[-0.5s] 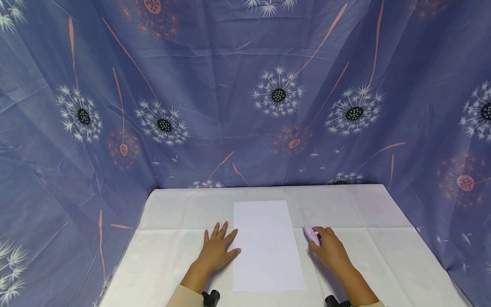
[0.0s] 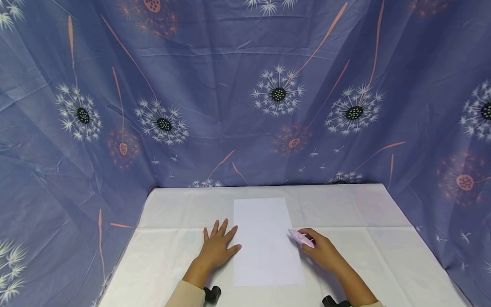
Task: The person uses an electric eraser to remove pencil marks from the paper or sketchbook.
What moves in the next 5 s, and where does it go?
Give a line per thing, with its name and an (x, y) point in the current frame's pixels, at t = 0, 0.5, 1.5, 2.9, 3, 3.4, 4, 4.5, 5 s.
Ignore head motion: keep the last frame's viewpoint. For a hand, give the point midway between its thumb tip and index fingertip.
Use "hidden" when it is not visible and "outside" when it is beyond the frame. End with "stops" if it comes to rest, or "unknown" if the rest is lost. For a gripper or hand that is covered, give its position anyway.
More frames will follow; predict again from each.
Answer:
lilac electric eraser: (302, 239) (298, 242) (294, 258) (291, 262) stops
right hand: (304, 240) (301, 240) (298, 255) (294, 260) stops

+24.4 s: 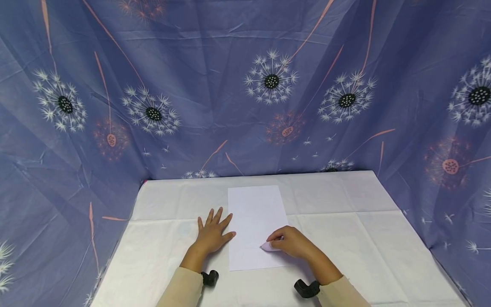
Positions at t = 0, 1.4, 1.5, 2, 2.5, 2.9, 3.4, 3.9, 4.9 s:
lilac electric eraser: (271, 246) (263, 247) (262, 247) (265, 247) (266, 248) (262, 248) (259, 247) (255, 245) (254, 244)
right hand: (274, 245) (265, 245) (264, 245) (268, 245) (269, 245) (265, 245) (261, 246) (258, 244) (257, 242)

